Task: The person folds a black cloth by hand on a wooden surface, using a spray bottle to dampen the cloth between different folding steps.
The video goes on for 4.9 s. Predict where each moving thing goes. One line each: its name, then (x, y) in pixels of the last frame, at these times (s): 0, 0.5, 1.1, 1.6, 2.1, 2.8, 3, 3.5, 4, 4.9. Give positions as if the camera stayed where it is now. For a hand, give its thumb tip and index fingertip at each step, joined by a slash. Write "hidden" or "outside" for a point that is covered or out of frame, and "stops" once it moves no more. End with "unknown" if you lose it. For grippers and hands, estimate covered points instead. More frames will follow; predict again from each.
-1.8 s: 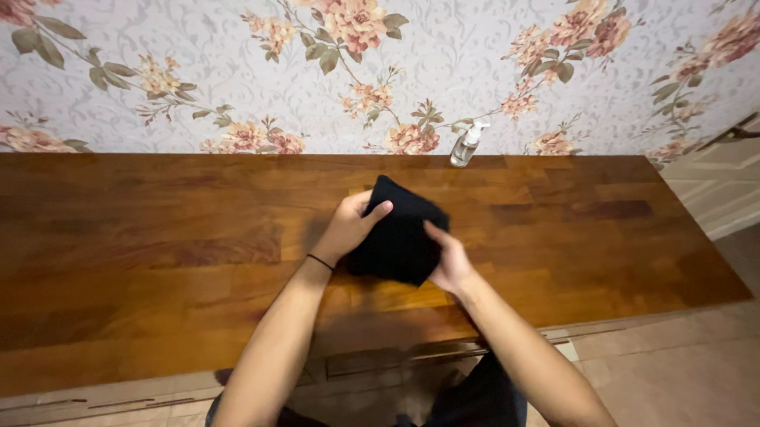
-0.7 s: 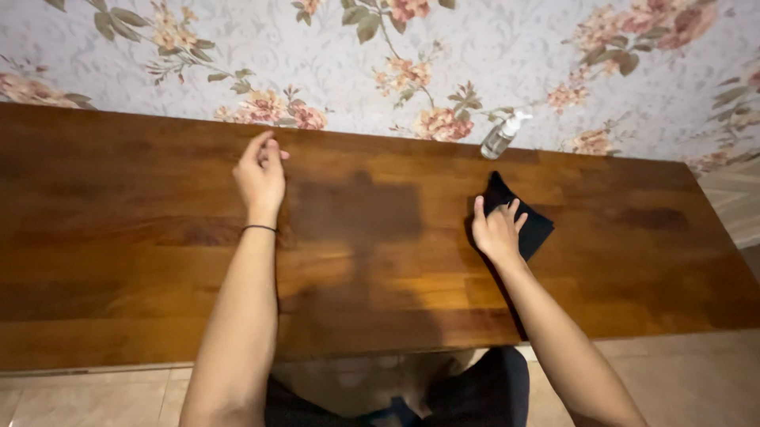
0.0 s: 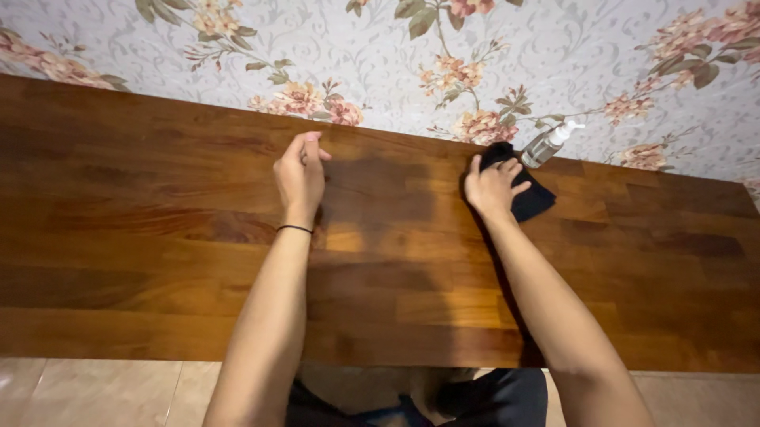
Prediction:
black folded cloth: (511, 184) (366, 187) (373, 352) (619, 294) (426, 342) (467, 248) (460, 220) (400, 190) (494, 247) (512, 289)
left hand: (312, 137)/(319, 136) (291, 132)/(307, 136) (287, 137)/(296, 139) (290, 138)/(299, 141) (306, 145)/(312, 152) (441, 220)/(453, 216) (434, 187)/(453, 189) (444, 206)/(425, 176) (526, 288)/(525, 245) (544, 336)/(546, 296)
right hand: (474, 159)/(503, 162) (331, 199)/(345, 166) (354, 421)/(335, 365) (664, 307)/(623, 276) (397, 374)/(423, 318) (515, 199)/(477, 198) (593, 181)/(544, 174) (598, 178)/(571, 177) (587, 177)/(566, 181) (575, 173)/(557, 180)

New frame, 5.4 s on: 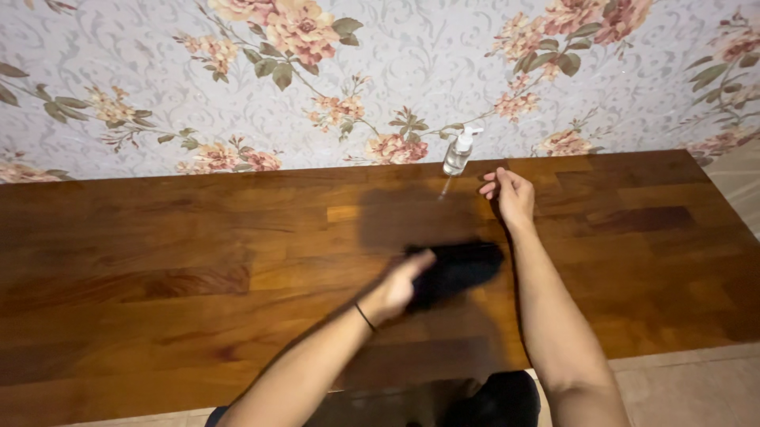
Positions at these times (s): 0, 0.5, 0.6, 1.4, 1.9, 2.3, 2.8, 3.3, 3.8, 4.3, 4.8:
black folded cloth: (451, 270) (248, 166) (282, 195) (400, 185) (409, 187) (441, 263) (433, 325) (281, 279) (449, 342) (310, 178) (407, 248)
left hand: (429, 254)/(449, 257) (268, 161)/(273, 181) (318, 168)/(301, 171) (447, 192)/(432, 168) (459, 197)/(447, 169) (485, 295)/(483, 256) (440, 341)/(457, 316) (313, 267)/(289, 248) (470, 379)/(467, 355) (310, 190)/(316, 171) (412, 272)/(407, 229)
right hand: (501, 169)/(487, 178) (506, 169)/(491, 177) (504, 169)/(490, 177) (504, 166)/(489, 178) (509, 164)/(491, 177) (507, 165)/(488, 178) (511, 165)/(491, 179) (507, 164)/(488, 177) (503, 165)/(487, 177) (485, 176)/(481, 180) (482, 177)/(475, 186)

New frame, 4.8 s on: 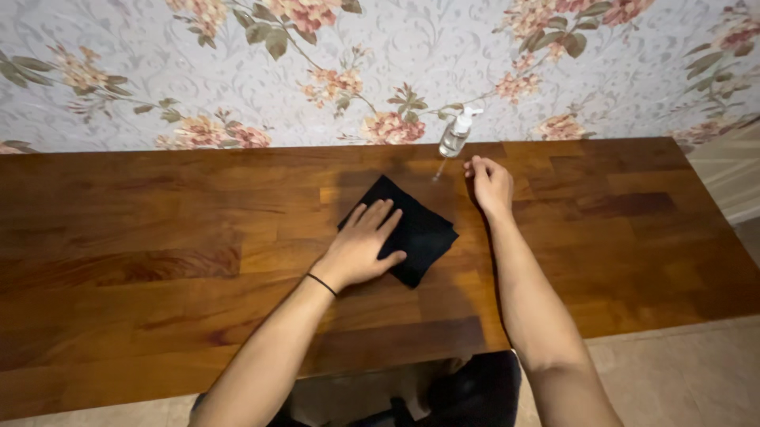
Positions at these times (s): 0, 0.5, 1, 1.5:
left hand: (406, 255)/(400, 211) (373, 217)/(370, 192) (359, 211)/(349, 211) (357, 211)/(348, 213)
right hand: (475, 158)/(467, 167) (440, 178)/(447, 167) (406, 204)/(416, 201) (417, 203)/(424, 203)

